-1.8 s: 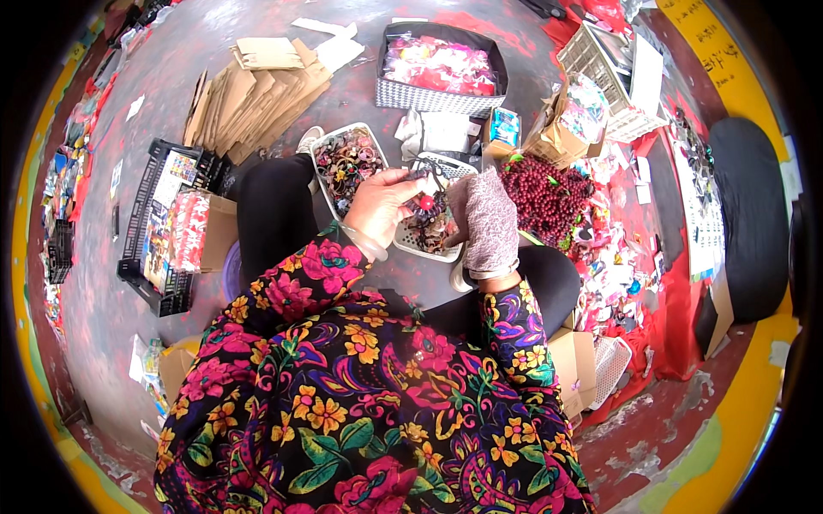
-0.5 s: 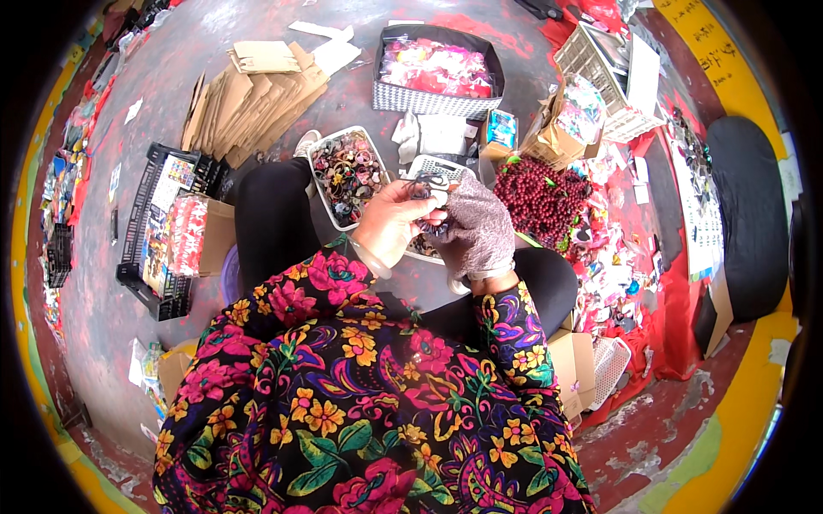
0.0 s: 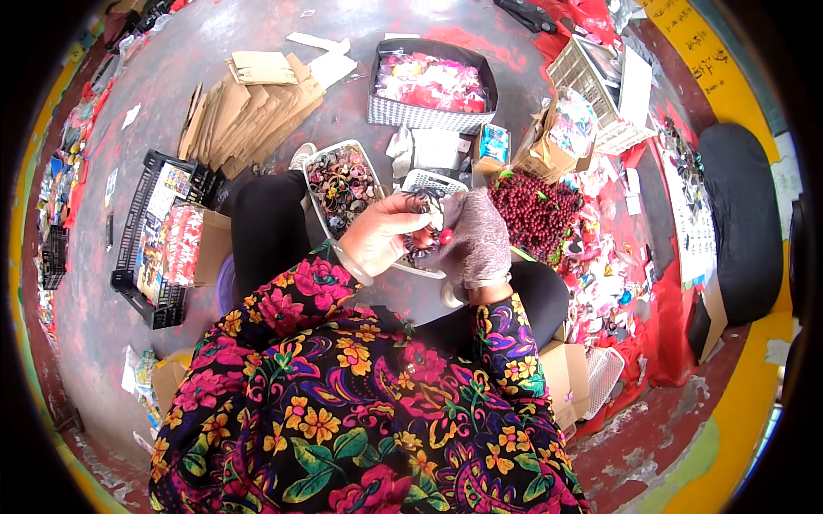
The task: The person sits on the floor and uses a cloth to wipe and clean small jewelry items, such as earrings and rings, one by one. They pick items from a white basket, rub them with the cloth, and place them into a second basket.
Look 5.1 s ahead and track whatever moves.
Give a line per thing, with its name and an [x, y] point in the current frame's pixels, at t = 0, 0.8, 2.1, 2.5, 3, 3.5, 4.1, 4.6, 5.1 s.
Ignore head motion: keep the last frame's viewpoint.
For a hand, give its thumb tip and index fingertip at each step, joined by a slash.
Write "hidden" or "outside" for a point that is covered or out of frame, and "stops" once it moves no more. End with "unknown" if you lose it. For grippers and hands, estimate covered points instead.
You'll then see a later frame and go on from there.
mauve cleaning cloth: [476, 236] [468, 243] [459, 242] [455, 246] [449, 257] [465, 239] [467, 243] [446, 242] [457, 244]
bunch of dark hair ties with red bead and white charm: [428, 224] [424, 224] [413, 231] [407, 244] [405, 236] [420, 223] [418, 228] [411, 252] [416, 239]
left hand: [419, 216]/[426, 209] [423, 219]/[428, 217] [412, 220]/[415, 219] [418, 211]/[421, 216] [397, 196]/[403, 199] [417, 214]/[420, 207] [421, 222]/[421, 216] [424, 242]/[430, 227] [421, 238]/[424, 224]
right hand: [440, 227]/[444, 215] [438, 219]/[446, 200] [428, 248]/[423, 222] [433, 249]/[419, 228] [438, 229]/[422, 215] [434, 233]/[432, 213] [434, 223]/[441, 211] [424, 240]/[412, 220] [429, 230]/[430, 199]

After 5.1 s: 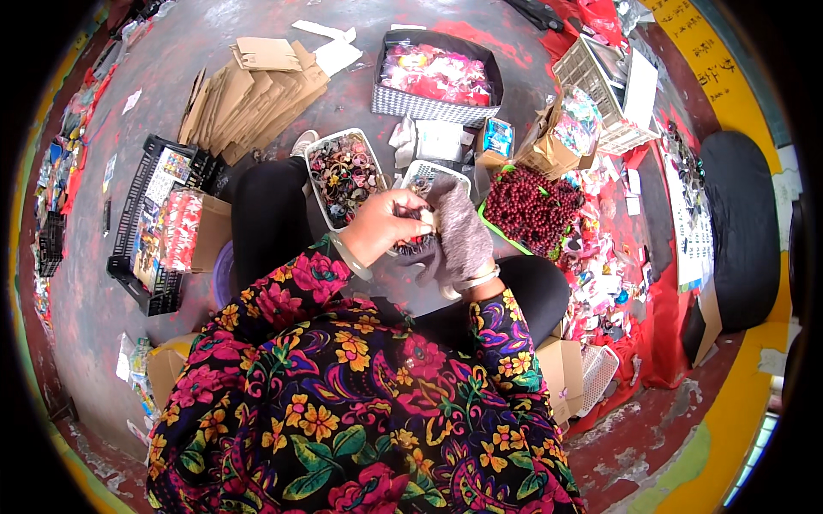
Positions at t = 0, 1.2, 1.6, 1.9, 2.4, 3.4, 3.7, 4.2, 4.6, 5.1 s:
mauve cleaning cloth: [460, 235] [472, 228] [475, 224] [485, 225] [462, 231] [452, 242] [458, 246] [486, 229] [526, 241] [519, 241]
bunch of dark hair ties with red bead and white charm: [419, 229] [424, 223] [417, 225] [395, 204] [416, 223] [429, 211] [431, 211] [400, 176] [418, 218] hidden
left hand: [425, 228]/[428, 214] [424, 224]/[427, 214] [409, 229]/[413, 219] [393, 206]/[400, 196] [411, 207]/[417, 204] [422, 213]/[421, 203] [421, 211]/[422, 204] [380, 172]/[384, 166] [410, 213]/[410, 207] [364, 227]/[365, 228]
right hand: [433, 221]/[435, 190] [449, 217]/[443, 210] [450, 222]/[457, 206] [456, 217]/[462, 207] [433, 220]/[431, 197] [427, 232]/[423, 205] [456, 198]/[431, 202] [503, 196]/[491, 203] [554, 214]/[537, 208] [542, 208]/[526, 205]

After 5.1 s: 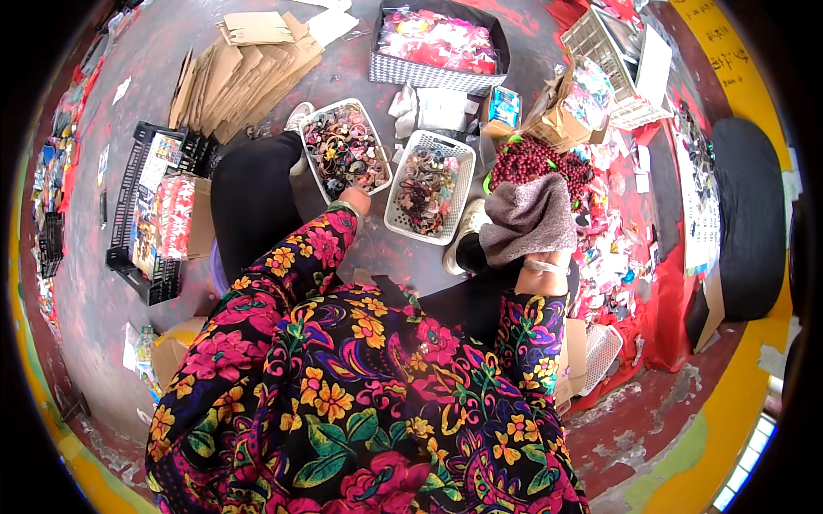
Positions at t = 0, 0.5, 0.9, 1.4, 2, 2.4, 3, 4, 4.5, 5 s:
mauve cleaning cloth: [529, 220] [506, 213] [487, 212] [486, 216] [491, 214] [481, 200] [457, 206] [479, 199] [469, 214] [486, 210]
bunch of black and cream hair ties with pale charms: hidden hidden hidden hidden [363, 121] [395, 136] [415, 166] [427, 173] [427, 191] [414, 188]
left hand: [363, 201]/[364, 202] [353, 194]/[353, 189] [356, 184]/[352, 170] [356, 180]/[352, 174] [353, 121]/[354, 115] [388, 148]/[390, 137] [426, 181]/[419, 168] [427, 185]/[429, 172] [436, 205]/[436, 193] [407, 193]/[410, 181]
right hand: [554, 185]/[537, 182] [532, 173]/[509, 169] [502, 175]/[485, 174] [506, 177]/[482, 177] [503, 172]/[487, 176] [464, 187]/[464, 184] [431, 191]/[432, 169] [453, 182]/[457, 159] [437, 205]/[446, 171] [473, 181]/[474, 165]

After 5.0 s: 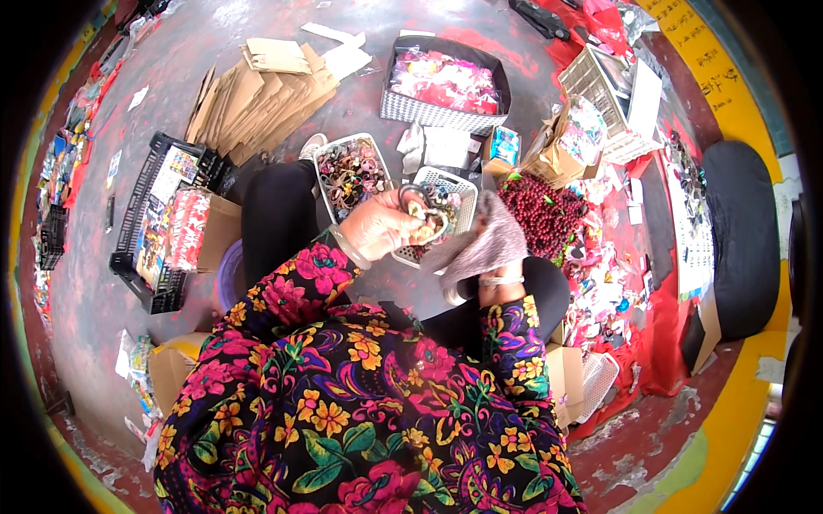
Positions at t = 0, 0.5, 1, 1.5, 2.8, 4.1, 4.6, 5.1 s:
mauve cleaning cloth: [486, 240] [472, 236] [465, 242] [455, 249] [452, 242] [457, 242] [458, 236] [470, 242]
bunch of black and cream hair ties with pale charms: [423, 216] [427, 218] [423, 237] [414, 229] [412, 224] [420, 233] [422, 210] [442, 230]
left hand: [417, 220]/[420, 209] [422, 226]/[426, 217] [429, 228]/[427, 225] [426, 230]/[419, 224] [407, 205]/[408, 203] [410, 199]/[420, 210] [412, 198]/[423, 199] [443, 225]/[452, 223]
right hand: [475, 214]/[476, 198] [437, 248]/[449, 210] [434, 244]/[439, 216] [435, 259]/[433, 240] [440, 239]/[433, 219] [438, 247]/[433, 208] [434, 228]/[437, 187] [444, 229]/[461, 203]

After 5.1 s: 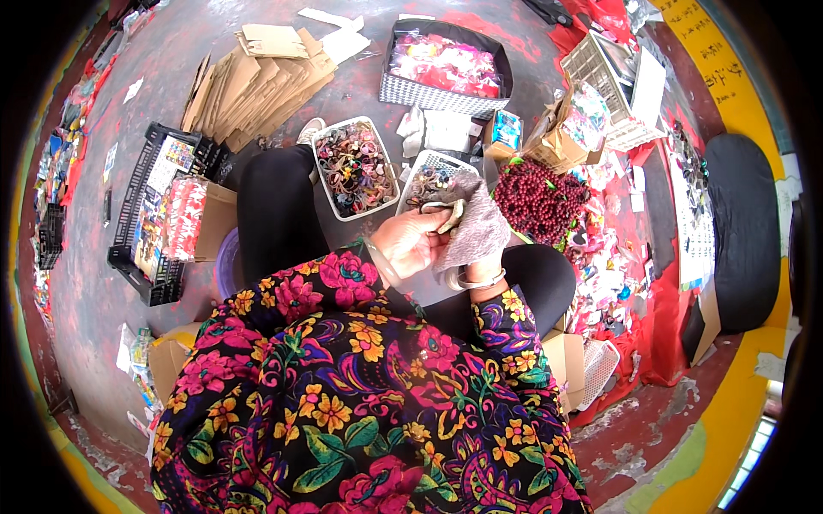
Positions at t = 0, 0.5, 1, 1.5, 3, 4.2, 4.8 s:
mauve cleaning cloth: [473, 227] [429, 215] [458, 199] [474, 203] [501, 246] [455, 229] [464, 233]
bunch of black and cream hair ties with pale charms: [445, 215] [437, 211] [430, 207] [405, 186] [386, 182] [434, 189] [444, 204]
left hand: [446, 210]/[455, 208] [423, 206]/[442, 202] [422, 195]/[427, 189] [396, 177]/[405, 170] [378, 172]/[385, 165] [429, 192]/[433, 184] [441, 224]/[435, 207]
right hand: [447, 213]/[463, 187] [449, 213]/[450, 191] [508, 191]/[478, 179] [511, 192]/[482, 176] [539, 236]/[519, 214] [455, 209]/[442, 197] [470, 194]/[442, 192]

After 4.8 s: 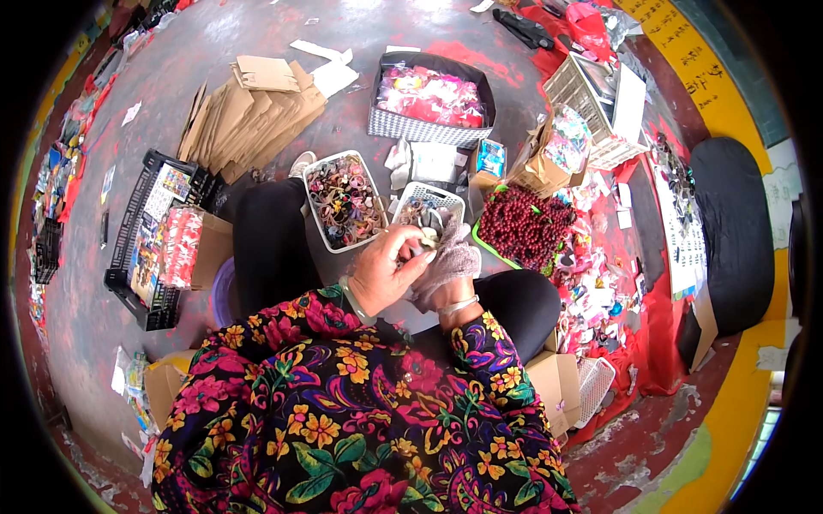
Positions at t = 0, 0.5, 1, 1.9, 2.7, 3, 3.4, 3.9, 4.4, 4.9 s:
bunch of black and cream hair ties with pale charms: [427, 234] [419, 219] [396, 205] [420, 255] [413, 236] [421, 250] [416, 249] [422, 257] [401, 220] [405, 228]
left hand: [425, 253]/[418, 236] [426, 232]/[423, 226] [388, 209]/[399, 208] [425, 260]/[424, 255] [415, 252]/[411, 250] [416, 254]/[418, 254] [413, 249]/[415, 249] [419, 262]/[421, 260] [402, 233]/[408, 229] [404, 234]/[409, 232]
right hand: [454, 223]/[427, 222] [452, 228]/[421, 225] [410, 240]/[417, 217] [451, 229]/[440, 223] [430, 236]/[427, 218] [451, 233]/[443, 223] [450, 233]/[444, 220] [454, 231]/[442, 223] [425, 237]/[426, 214] [445, 224]/[434, 218]

